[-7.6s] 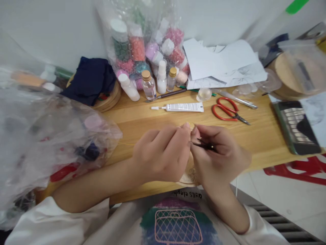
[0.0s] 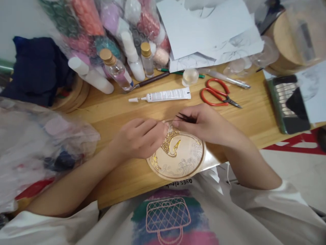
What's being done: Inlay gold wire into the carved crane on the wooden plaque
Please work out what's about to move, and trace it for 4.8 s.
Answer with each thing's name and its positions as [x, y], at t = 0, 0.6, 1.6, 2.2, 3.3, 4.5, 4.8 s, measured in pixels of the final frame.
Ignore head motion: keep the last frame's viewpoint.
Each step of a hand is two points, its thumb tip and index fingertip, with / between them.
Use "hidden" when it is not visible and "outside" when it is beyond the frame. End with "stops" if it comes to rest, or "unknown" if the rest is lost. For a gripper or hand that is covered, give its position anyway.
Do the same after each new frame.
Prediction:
black tweezers: [188, 119] [186, 119] [191, 112] [190, 109] [220, 129] [222, 121] [228, 129]
right hand: [171, 123]/[184, 131] [172, 125]/[180, 129] [175, 115]/[181, 119] [179, 112]/[181, 109] [197, 125]/[190, 117] [202, 118]/[198, 110] [203, 125]/[203, 117]

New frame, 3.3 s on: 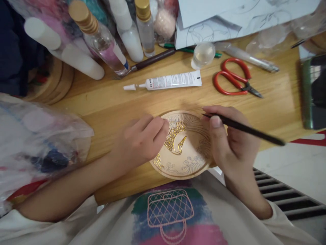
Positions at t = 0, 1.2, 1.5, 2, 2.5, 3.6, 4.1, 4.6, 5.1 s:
black tweezers: [243, 128] [246, 116] [252, 127] [230, 136] [205, 134] [202, 133] [213, 133] [203, 133] [202, 132]
left hand: [165, 125]/[164, 125] [160, 128]/[162, 127] [162, 127]/[162, 129] [163, 128]/[163, 131] [163, 129]/[160, 138] [163, 129]/[159, 136] [162, 128]/[160, 132] stops
right hand: [210, 120]/[202, 110] [216, 111]/[213, 101] [217, 121]/[218, 110] [200, 131]/[199, 123] [185, 132]/[181, 130] [184, 129]/[180, 130] [190, 129]/[188, 125] [184, 130]/[180, 127] [184, 130]/[179, 127]

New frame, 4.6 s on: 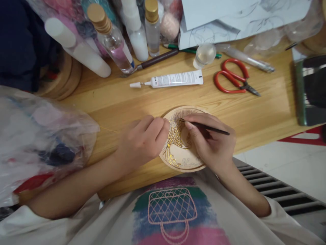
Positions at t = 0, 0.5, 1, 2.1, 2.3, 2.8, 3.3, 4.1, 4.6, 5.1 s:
black tweezers: [206, 127] [205, 127] [206, 128] [212, 128] [213, 128] [213, 128] [212, 128] [212, 128] [212, 128] [208, 130]

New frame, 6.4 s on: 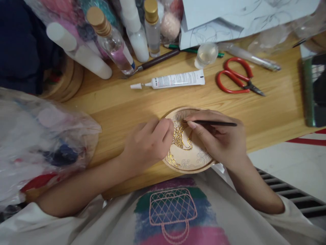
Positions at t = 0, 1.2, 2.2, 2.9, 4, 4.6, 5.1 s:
black tweezers: [210, 123] [208, 127] [209, 124] [208, 127] [207, 125] [204, 129] [202, 130]

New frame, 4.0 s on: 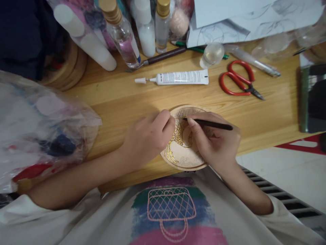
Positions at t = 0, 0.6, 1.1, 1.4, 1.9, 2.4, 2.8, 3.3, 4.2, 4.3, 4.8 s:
black tweezers: [209, 123] [206, 127] [204, 128] [202, 129] [204, 129] [203, 128] [206, 129] [230, 127] [226, 137] stops
left hand: [166, 119]/[168, 125] [168, 121]/[167, 126] [165, 123]/[167, 125] [164, 132]/[170, 130] [174, 144]/[189, 132] [175, 142]/[189, 132] [167, 134]/[172, 127] [166, 127]/[172, 123] [176, 123]/[181, 119] [174, 123]/[181, 119] [177, 124]/[184, 119]
right hand: [191, 122]/[185, 120] [189, 122]/[185, 122] [188, 121]/[184, 121] [189, 121]/[184, 122] [189, 121]/[184, 122] [190, 122]/[185, 122] [194, 123]/[188, 120] [211, 124]/[208, 120] [205, 131]/[207, 125] stops

